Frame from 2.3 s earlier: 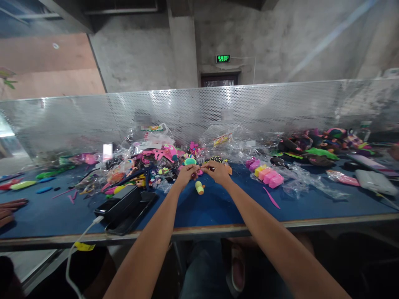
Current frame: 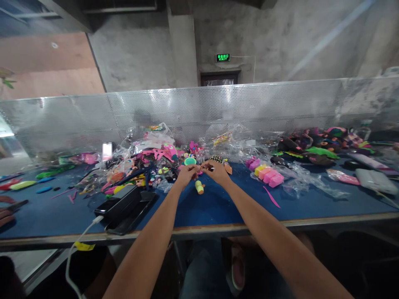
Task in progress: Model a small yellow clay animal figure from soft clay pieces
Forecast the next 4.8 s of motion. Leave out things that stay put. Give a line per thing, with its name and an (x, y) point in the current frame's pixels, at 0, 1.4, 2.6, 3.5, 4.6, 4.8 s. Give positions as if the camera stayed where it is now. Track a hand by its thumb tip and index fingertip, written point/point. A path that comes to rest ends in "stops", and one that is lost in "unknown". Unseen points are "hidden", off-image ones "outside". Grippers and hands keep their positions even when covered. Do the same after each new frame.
small yellow clay animal figure: (199, 187) (199, 174) (192, 178) (197, 173) stops
left hand: (202, 166)/(200, 171) (195, 160)/(195, 162) (192, 161)/(192, 163) (193, 171)/(193, 174) (196, 174)/(194, 176) (196, 174)/(195, 175)
right hand: (202, 169)/(201, 166) (199, 169)/(200, 167) (194, 184)/(190, 170) (196, 183)/(194, 164) stops

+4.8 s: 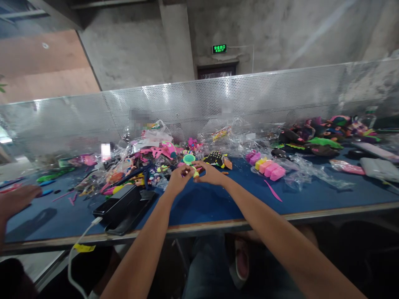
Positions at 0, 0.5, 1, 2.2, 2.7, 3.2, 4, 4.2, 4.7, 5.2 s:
left hand: (194, 171)/(194, 172) (192, 168)/(192, 168) (192, 168)/(192, 170) (190, 168)/(190, 168) (192, 169)/(190, 171) (192, 170)/(191, 171) (189, 166)/(189, 166) (181, 162)/(187, 164) (187, 164)/(191, 168) (191, 166)/(195, 172)
right hand: (195, 182)/(190, 163) (194, 180)/(191, 162) (194, 179)/(191, 162) (194, 176)/(190, 163) (194, 179)/(190, 165) (194, 181)/(190, 164) (194, 179)/(190, 164) (192, 176)/(189, 163) (194, 169)/(192, 167) (194, 171)/(193, 171)

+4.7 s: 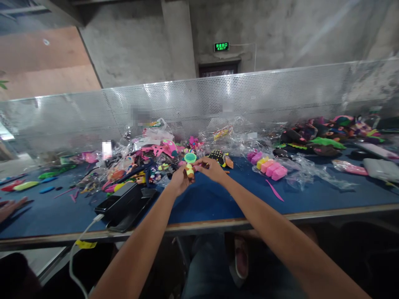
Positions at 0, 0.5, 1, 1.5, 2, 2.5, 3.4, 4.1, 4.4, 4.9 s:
small yellow clay animal figure: (190, 171) (193, 174) (194, 175) (195, 175) (196, 176) (195, 175) (194, 170) (198, 166) stops
left hand: (188, 163)/(192, 167) (192, 165)/(196, 170) (193, 165)/(197, 171) (193, 166)/(197, 171) (193, 166)/(197, 172) (193, 166)/(197, 172) (191, 162)/(197, 167) (195, 165)/(195, 166) stops
right hand: (195, 168)/(193, 165) (195, 170)/(195, 169) (195, 169)/(194, 170) (195, 169)/(195, 171) (194, 171)/(195, 172) (194, 172)/(194, 172) (193, 178)/(190, 164) stops

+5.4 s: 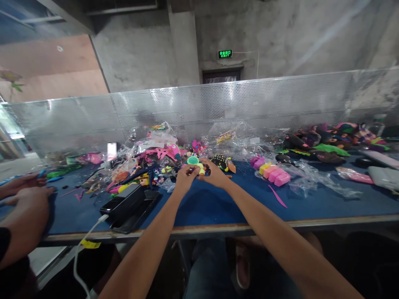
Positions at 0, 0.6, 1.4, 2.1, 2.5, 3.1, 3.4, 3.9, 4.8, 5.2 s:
right hand: (198, 178)/(198, 160) (197, 179)/(198, 159) (198, 181)/(197, 161) (197, 179)/(197, 160) (197, 179)/(197, 161) (197, 179)/(196, 161) (197, 180)/(196, 161) (198, 181)/(196, 162) (197, 176)/(194, 166) (198, 174)/(196, 168)

